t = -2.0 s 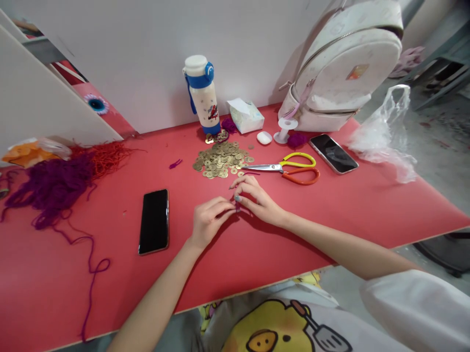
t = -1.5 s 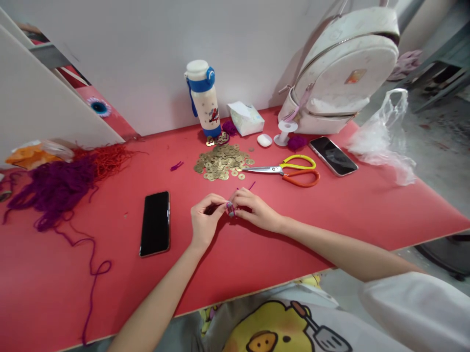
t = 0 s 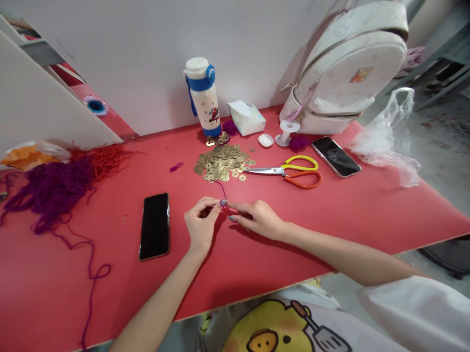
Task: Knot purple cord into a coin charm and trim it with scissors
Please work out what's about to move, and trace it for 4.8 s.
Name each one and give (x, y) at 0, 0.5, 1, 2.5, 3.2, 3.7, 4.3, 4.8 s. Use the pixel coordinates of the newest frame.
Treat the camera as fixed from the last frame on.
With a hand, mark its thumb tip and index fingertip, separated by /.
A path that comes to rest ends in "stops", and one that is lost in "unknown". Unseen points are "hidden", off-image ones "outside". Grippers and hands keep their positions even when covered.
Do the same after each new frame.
purple cord coin charm: (225, 205) (232, 204) (234, 203) (235, 208) (234, 206) (235, 205) (232, 204) (241, 211)
left hand: (222, 201)/(223, 205) (230, 205)/(232, 205) (231, 205)/(234, 204) (232, 208)/(236, 210) (232, 207)/(235, 205) (233, 206)/(234, 204) (232, 206)/(233, 205) (241, 213)/(241, 215)
right hand: (232, 218)/(224, 207) (235, 208)/(236, 217) (239, 196)/(237, 205) (236, 207)/(238, 207) (239, 205)/(238, 203) (257, 176)/(259, 182) (232, 211)/(232, 210) (232, 213)/(231, 216)

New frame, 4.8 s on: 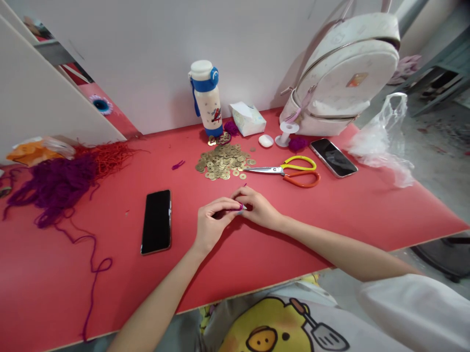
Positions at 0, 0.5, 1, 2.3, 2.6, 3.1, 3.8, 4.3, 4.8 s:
purple cord coin charm: (241, 207) (233, 199) (235, 202) (234, 200) (230, 199) (228, 197) (234, 204) (240, 213) (221, 199)
left hand: (242, 209)/(242, 211) (233, 202)/(231, 200) (236, 204)/(231, 206) (230, 201)/(231, 201) (227, 201)/(229, 201) (227, 199)/(228, 202) (231, 204)/(234, 206) (240, 210)/(240, 215) (218, 193)/(218, 193)
right hand: (233, 210)/(231, 213) (239, 198)/(228, 195) (244, 190)/(241, 199) (231, 210)/(231, 210) (235, 206)/(232, 210) (237, 206)/(233, 209) (236, 205)/(235, 212) (243, 192)/(250, 202) (252, 184)/(250, 184)

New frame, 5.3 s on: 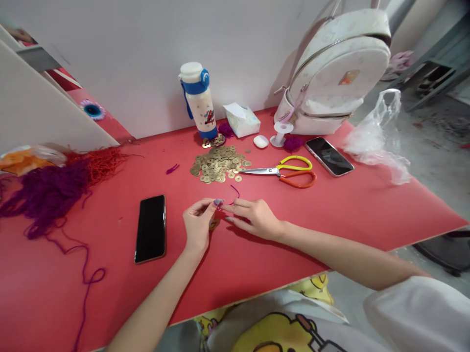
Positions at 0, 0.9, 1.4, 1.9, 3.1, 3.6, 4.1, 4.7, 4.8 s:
purple cord coin charm: (220, 206) (230, 202) stops
left hand: (219, 201)/(218, 202) (225, 205)/(229, 201) (227, 206)/(230, 206) stops
right hand: (229, 219)/(220, 209) (240, 193)/(239, 204) (239, 200)/(235, 207) (233, 201)/(231, 203) (232, 204)/(234, 205) (233, 202)/(234, 205) (237, 200)/(234, 197) (244, 186)/(253, 200) (253, 174)/(257, 187)

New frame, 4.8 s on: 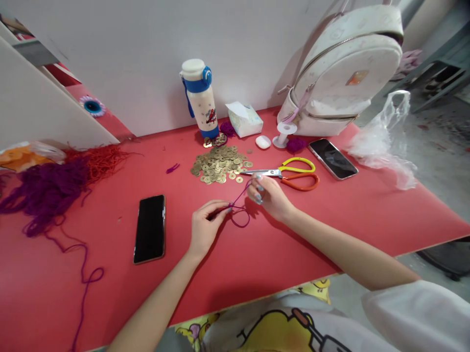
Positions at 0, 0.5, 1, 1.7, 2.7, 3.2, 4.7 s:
purple cord coin charm: (231, 206) (226, 205) (235, 212) (229, 209) (225, 206) (235, 216) (226, 212)
left hand: (228, 209)/(231, 207) (223, 207)/(224, 203) (232, 213)/(232, 213) (229, 210)/(225, 208) (222, 207)/(223, 207) (232, 218)/(235, 220) (226, 209)/(224, 211)
right hand: (255, 176)/(259, 190) (230, 212)/(231, 212) (230, 216)/(228, 216) (251, 183)/(248, 201) (227, 221)/(225, 212) (236, 205)/(234, 211) (237, 203)/(227, 202)

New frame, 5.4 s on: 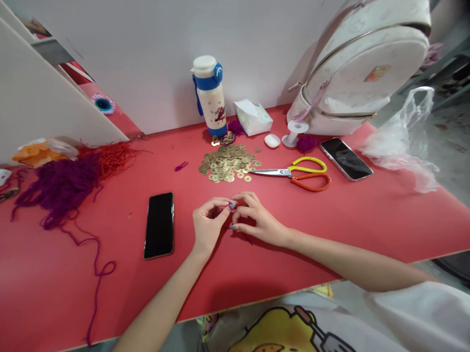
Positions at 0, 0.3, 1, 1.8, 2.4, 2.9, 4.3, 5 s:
right hand: (232, 227)/(233, 225) (238, 214)/(232, 214) (237, 218)/(234, 221) (239, 221)/(238, 222) (245, 202)/(244, 209) (248, 206)/(247, 211) (243, 204)/(241, 204) (242, 205)/(240, 207)

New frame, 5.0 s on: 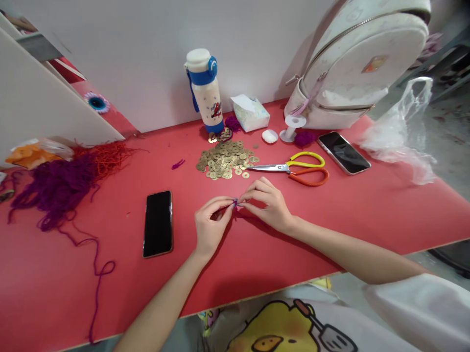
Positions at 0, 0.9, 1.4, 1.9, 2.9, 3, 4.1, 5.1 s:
purple cord coin charm: (236, 202) (239, 207) (241, 208) (237, 204) (236, 204) (236, 203) (233, 210) (243, 214)
left hand: (232, 205)/(236, 205) (236, 207)/(240, 209) (237, 208)/(242, 211) (233, 204)/(236, 205) (233, 206)/(234, 204) (233, 205)/(233, 203) (238, 206)/(231, 205) (246, 216)/(245, 213)
right hand: (240, 202)/(238, 204) (239, 208)/(241, 205) (239, 211)/(244, 207) (239, 208)/(240, 202) (254, 185)/(253, 165) (250, 190)/(250, 174) (242, 215)/(236, 215) (252, 188)/(251, 199)

